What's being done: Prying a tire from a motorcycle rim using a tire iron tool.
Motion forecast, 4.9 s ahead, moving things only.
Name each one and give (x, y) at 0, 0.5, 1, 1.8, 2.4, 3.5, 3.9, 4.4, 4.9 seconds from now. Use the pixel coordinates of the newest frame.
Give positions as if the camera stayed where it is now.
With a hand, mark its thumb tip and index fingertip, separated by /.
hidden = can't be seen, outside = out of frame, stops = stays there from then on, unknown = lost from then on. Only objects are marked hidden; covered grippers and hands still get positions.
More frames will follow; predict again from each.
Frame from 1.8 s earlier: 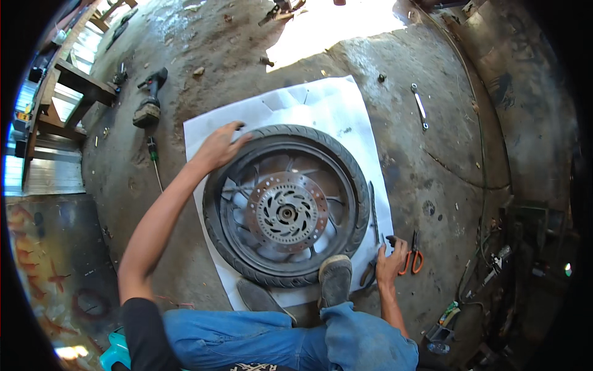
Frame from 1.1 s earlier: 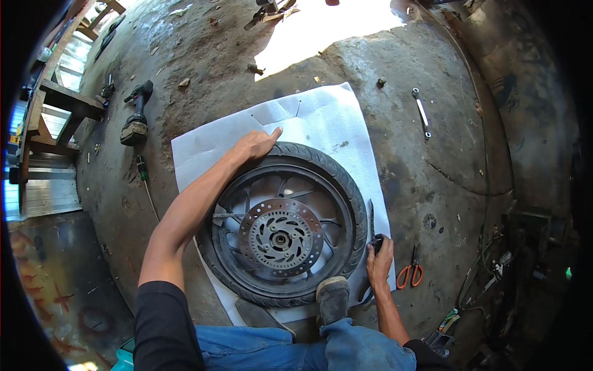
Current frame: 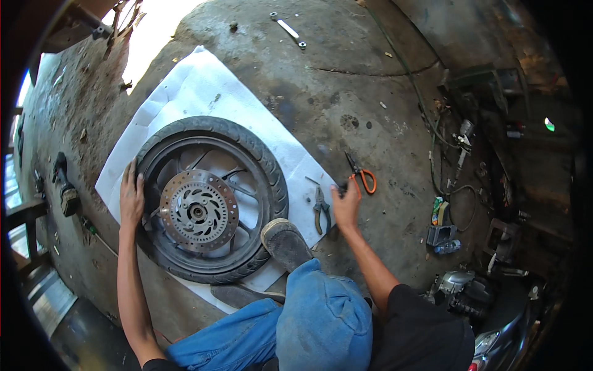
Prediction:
motorcycle wheel with tire and brake disc: (208, 201) (208, 198) (208, 198) (214, 198) (210, 195) (172, 199) (131, 175) (149, 188) (203, 189)
metal tire iron: (341, 190) (356, 224) (358, 188) (273, 143) (286, 126) (301, 132) (278, 133) (299, 134) (314, 135)
small red and white plastic rim protector: hidden hidden hidden hidden hidden (172, 239) (172, 239) (234, 202) (285, 173)
left hand: (138, 177)/(129, 162) (157, 264)/(168, 259) (163, 261)/(158, 255) (157, 249)/(149, 238) (149, 251)/(143, 241) (126, 299)/(122, 281) (105, 282)/(112, 236) (126, 285)/(141, 241) (220, 273)/(230, 257)
right hand: (332, 187)/(341, 183) (354, 220)/(350, 225) (352, 188)/(347, 197) (270, 151)/(276, 139) (278, 138)/(281, 134) (290, 151)/(277, 132) (267, 128)/(259, 126) (236, 178)/(238, 166) (306, 143)/(307, 147)

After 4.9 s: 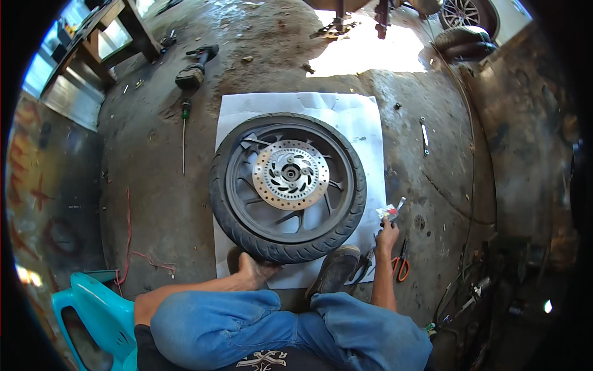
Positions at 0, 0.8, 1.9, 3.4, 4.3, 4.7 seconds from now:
metal tire iron: (393, 215) (301, 124) (304, 108) (290, 100) (282, 112) (284, 107)
small red and white plastic rim protector: (386, 212) (254, 147) (271, 116) (278, 119) (277, 127) (274, 134)
left hand: (255, 246)/(270, 244) (269, 135)/(276, 133) (271, 118)/(268, 117) (277, 123)/(276, 123) (275, 127)/(274, 124) (259, 106)/(258, 109)
right hand: (384, 216)/(381, 220) (294, 146)/(299, 144) (316, 111)/(317, 113) (297, 92)/(304, 99) (283, 107)/(288, 100) (280, 108)/(290, 101)

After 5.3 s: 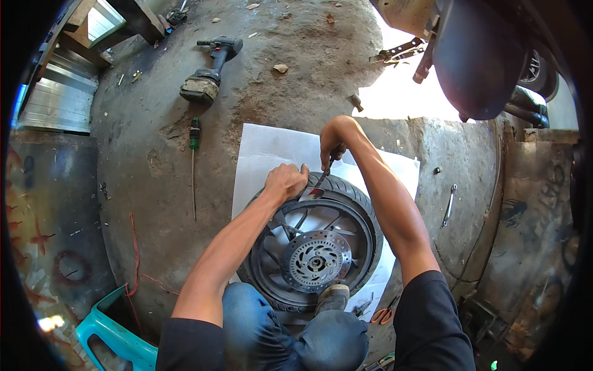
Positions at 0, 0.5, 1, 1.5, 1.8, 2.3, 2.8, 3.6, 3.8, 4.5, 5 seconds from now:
metal tire iron: (327, 171) (315, 178) (310, 188) (305, 199) (308, 215) (320, 218) (322, 209) (330, 204) (330, 205) (387, 223) (339, 189)
left hand: (307, 167)/(294, 180) (301, 171)/(290, 178) (301, 181)/(293, 158) (304, 194)/(290, 155) (301, 196)/(289, 159) (305, 201)/(289, 157) (304, 200)/(287, 161) (307, 201)/(289, 163) (306, 201)/(288, 163) (314, 172)/(295, 162) (313, 165)/(293, 169)
right hand: (324, 171)/(338, 162) (315, 181)/(316, 171) (306, 191)/(308, 183) (312, 209)/(311, 210) (318, 219)/(318, 220) (327, 227)/(335, 224) (334, 218)/(333, 220) (341, 216)/(346, 216) (344, 217)/(348, 216) (387, 226)/(387, 215) (356, 184)/(358, 179)

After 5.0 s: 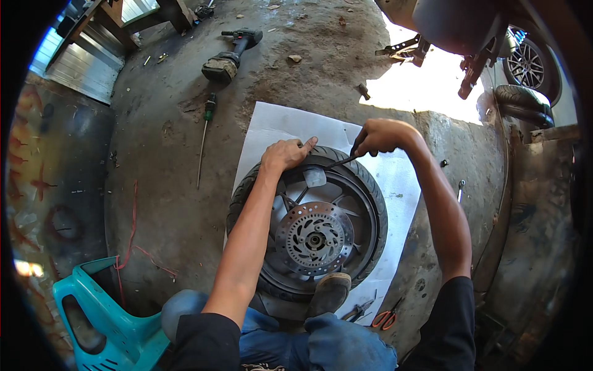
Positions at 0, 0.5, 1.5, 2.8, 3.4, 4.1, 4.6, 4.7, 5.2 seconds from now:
metal tire iron: (345, 160) (337, 147) (335, 182) (348, 160) (351, 171) (350, 143) (363, 175) (373, 183) (360, 195)
left hand: (319, 139)/(300, 149) (317, 141)/(300, 153) (317, 140)/(302, 146) (307, 195)/(323, 170) (310, 178)/(320, 170) (309, 181)/(319, 171) (315, 172)/(310, 164) (306, 177)/(302, 157) (283, 193)/(269, 184)
right hand: (361, 155)/(363, 153) (348, 140)/(351, 142) (345, 194)/(347, 196) (362, 150)/(368, 157) (370, 166)/(375, 172) (361, 133)/(371, 135) (367, 195)/(364, 199) (372, 202)/(368, 209) (361, 210)/(356, 220)

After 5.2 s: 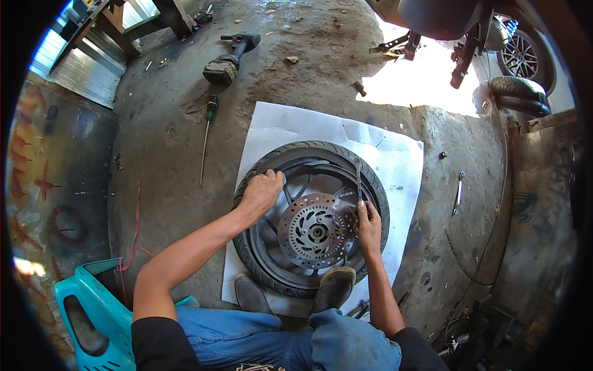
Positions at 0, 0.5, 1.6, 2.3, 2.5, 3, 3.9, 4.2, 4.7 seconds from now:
metal tire iron: (359, 185) (369, 177) (397, 185) (397, 185) (397, 185) (397, 185) (397, 185) (395, 192) (393, 199)
left hand: (285, 190)/(271, 182) (298, 126)/(284, 139) (281, 144)/(281, 160) (294, 176)/(276, 150) (294, 179)/(276, 151) (292, 177)/(274, 150) stops
right hand: (362, 203)/(358, 214) (371, 195)/(373, 191) (323, 171)/(325, 154) (316, 171)/(321, 166) (321, 171)/(325, 167) (350, 161)/(353, 157) (346, 164)/(344, 161) (341, 163)/(340, 161) (396, 212)/(404, 212)

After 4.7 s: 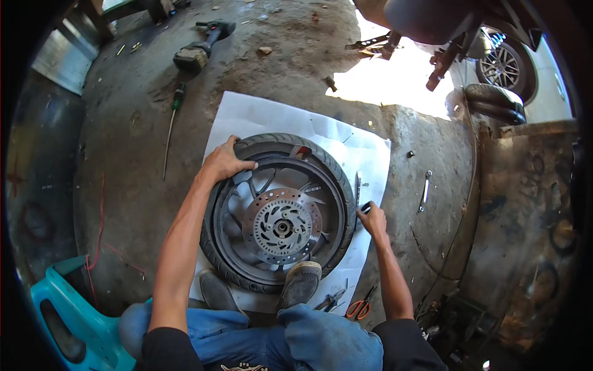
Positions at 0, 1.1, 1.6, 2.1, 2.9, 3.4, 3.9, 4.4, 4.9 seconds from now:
metal tire iron: (358, 195) (311, 136) (308, 136) (307, 149) (304, 174) (302, 176) (304, 184) (309, 189) (309, 183)
left hand: (256, 167)/(238, 140) (259, 173)/(241, 148) (262, 172)/(244, 145) (261, 167)/(242, 141) (259, 168)/(242, 138) (258, 167)/(241, 136) (257, 167)/(239, 135) (255, 169)/(235, 136) (275, 166)/(278, 132)
right hand: (360, 207)/(368, 208) (315, 134)/(321, 132) (316, 139)/(319, 136) (320, 161)/(320, 162) (319, 180)/(318, 186) (315, 189)/(314, 191) (307, 204)/(309, 201) (305, 205)/(315, 194) (311, 202)/(314, 194)

